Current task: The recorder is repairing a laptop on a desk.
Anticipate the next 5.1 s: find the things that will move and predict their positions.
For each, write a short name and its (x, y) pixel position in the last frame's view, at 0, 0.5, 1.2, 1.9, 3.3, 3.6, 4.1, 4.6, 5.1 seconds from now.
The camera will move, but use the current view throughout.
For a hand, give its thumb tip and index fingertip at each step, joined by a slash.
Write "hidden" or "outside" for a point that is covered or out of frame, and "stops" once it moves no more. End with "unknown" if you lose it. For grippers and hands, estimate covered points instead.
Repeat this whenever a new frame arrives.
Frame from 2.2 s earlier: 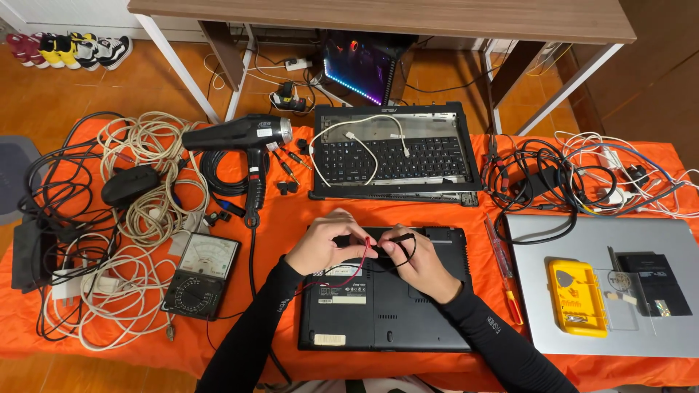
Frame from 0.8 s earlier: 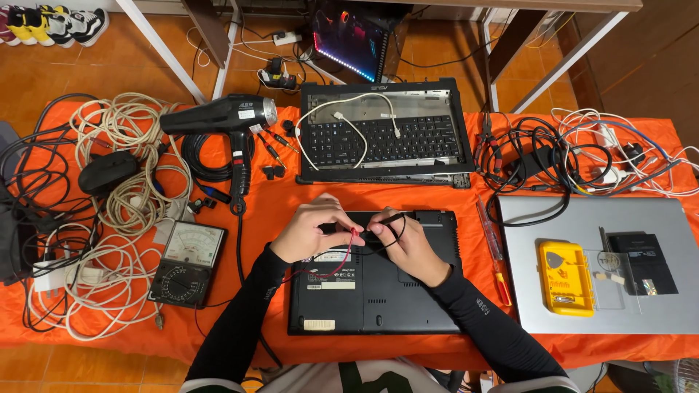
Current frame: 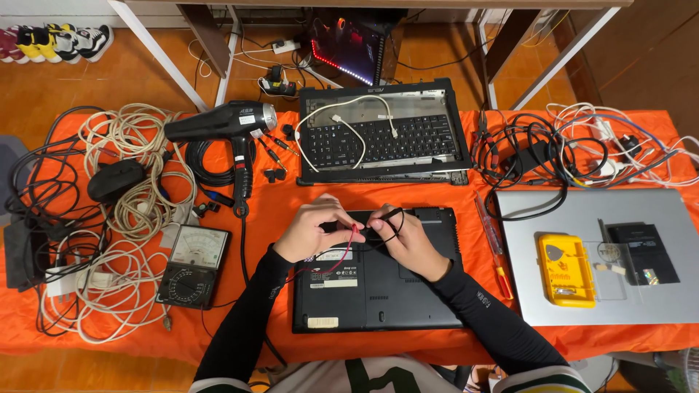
black multimeter probe: (388, 215) (387, 220) (393, 226) (393, 228) (389, 232) (395, 227) (393, 229) (395, 227) (388, 226)
right hand: (375, 223)/(374, 224) (373, 226)/(374, 230) (375, 232)/(377, 233) (374, 233)/(375, 234) (369, 237)/(372, 238) (374, 233)/(376, 235) (373, 233)/(376, 235) (376, 233)/(378, 234) (371, 229)/(374, 230)

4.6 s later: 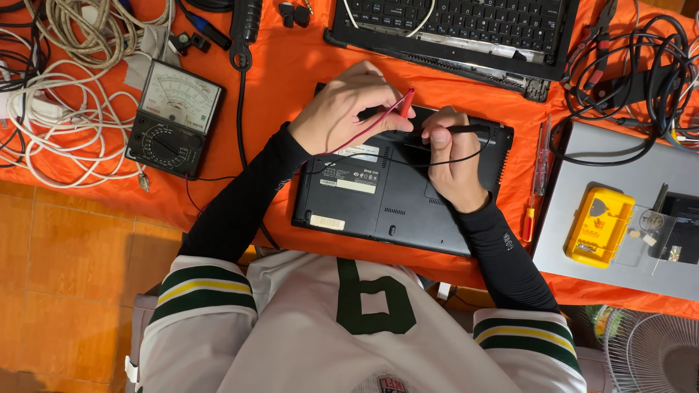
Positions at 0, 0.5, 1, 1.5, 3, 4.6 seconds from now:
black laptop battery: (384, 114) (385, 108) (394, 109) (400, 116) (419, 137) (411, 124)
red multimeter probe: (407, 104) (414, 99) (415, 95) (414, 111) (414, 129) hidden
black multimeter probe: (462, 129) (454, 125) (465, 127) (466, 127) (447, 136) hidden
left hand: (407, 133)/(400, 113) (408, 126)/(398, 105) (415, 126)/(408, 110) (418, 131)/(411, 113) (429, 150)/(445, 131) unknown
right hand: (434, 130)/(431, 130) (429, 122)/(429, 124) (441, 122)/(439, 122) (442, 123)/(440, 121) (430, 137)/(431, 117) (425, 140)/(430, 109)

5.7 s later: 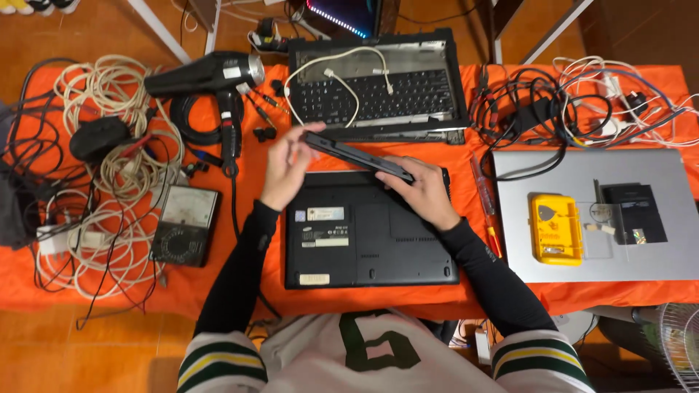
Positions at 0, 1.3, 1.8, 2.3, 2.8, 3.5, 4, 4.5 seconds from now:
black laptop battery: (358, 157) (375, 151) (374, 153) (368, 152) (366, 149) (363, 146) (366, 149) (367, 150)
left hand: (308, 137)/(316, 121) (340, 161)/(320, 121) (338, 162)/(329, 130) (326, 150)/(324, 137) (321, 146)/(321, 139) (330, 157)/(313, 127) (332, 160)/(315, 130) (334, 162)/(317, 132)
right hand: (380, 178)/(384, 161) (411, 163)/(421, 139) (413, 160)/(419, 144) (419, 155)/(415, 152) (418, 154)/(416, 131) (423, 164)/(417, 123) (418, 164)/(417, 132) (420, 165)/(417, 136)

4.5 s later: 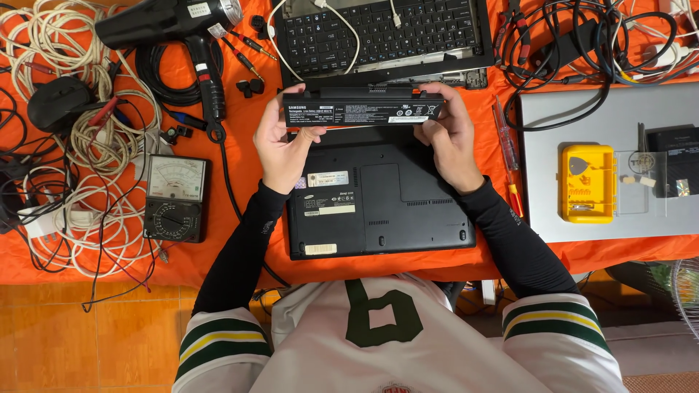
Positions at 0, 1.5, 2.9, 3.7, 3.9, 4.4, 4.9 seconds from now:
left hand: (324, 125)/(301, 87) (327, 119)/(313, 77) (322, 116)/(303, 72) stops
right hand: (426, 125)/(424, 89) (435, 122)/(440, 82) (423, 119)/(428, 82) (417, 120)/(424, 84) stops

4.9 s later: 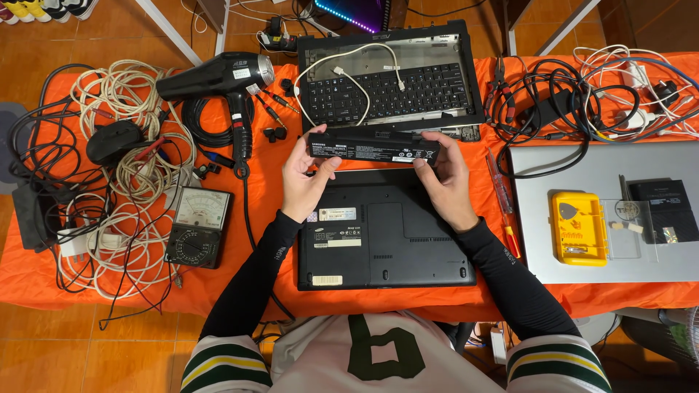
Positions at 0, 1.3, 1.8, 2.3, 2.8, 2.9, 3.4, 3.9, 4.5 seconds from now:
black laptop battery: (372, 147) (372, 147) (370, 147) (362, 144) (355, 144) (355, 144) (357, 144) (363, 152) (363, 155)
left hand: (339, 160)/(326, 126) (340, 159)/(326, 125) (320, 152)/(323, 126) (314, 149)/(298, 112) (307, 143)/(298, 109) (307, 144)/(298, 109) (306, 148)/(300, 110) (309, 149)/(305, 142) (307, 143)/(304, 146)
right hand: (415, 162)/(423, 135) (417, 160)/(424, 135) (419, 157)/(419, 141) (404, 166)/(412, 137) (397, 173)/(407, 140) (397, 173)/(407, 140) (400, 170)/(411, 141) (407, 168)/(412, 153) (407, 168)/(412, 163)

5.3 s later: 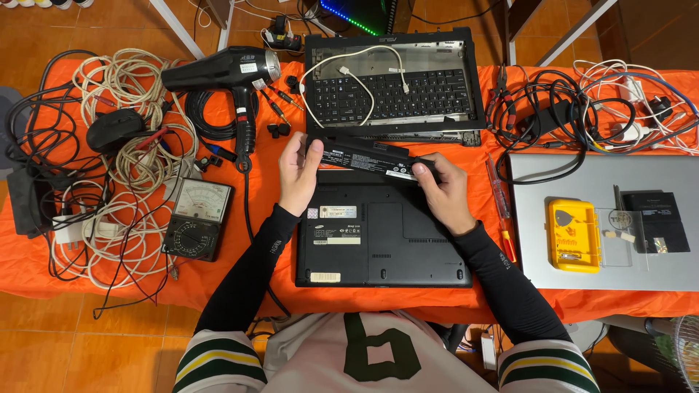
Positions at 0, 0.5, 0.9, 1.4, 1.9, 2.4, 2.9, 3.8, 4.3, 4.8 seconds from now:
black laptop battery: (369, 158) (371, 160) (371, 158) (366, 157) (370, 159) (376, 156) (375, 155) (441, 105) (472, 100) (467, 104)
left hand: (319, 142)/(315, 155) (320, 144)/(317, 155) (320, 143)/(317, 154) (321, 144)/(318, 154) (326, 146)/(325, 151) (330, 147)/(330, 141) (337, 154)/(332, 135) (306, 137)/(313, 130) (324, 146)/(329, 137) (342, 169)/(343, 145)
right hand: (416, 165)/(415, 169) (416, 166)/(416, 168) (416, 167)/(415, 170) (416, 167)/(414, 169) (418, 166)/(415, 168) (419, 165)/(417, 156) (408, 167)/(418, 144) (457, 140)/(446, 143) (484, 125)/(470, 128) (467, 120)/(469, 121)

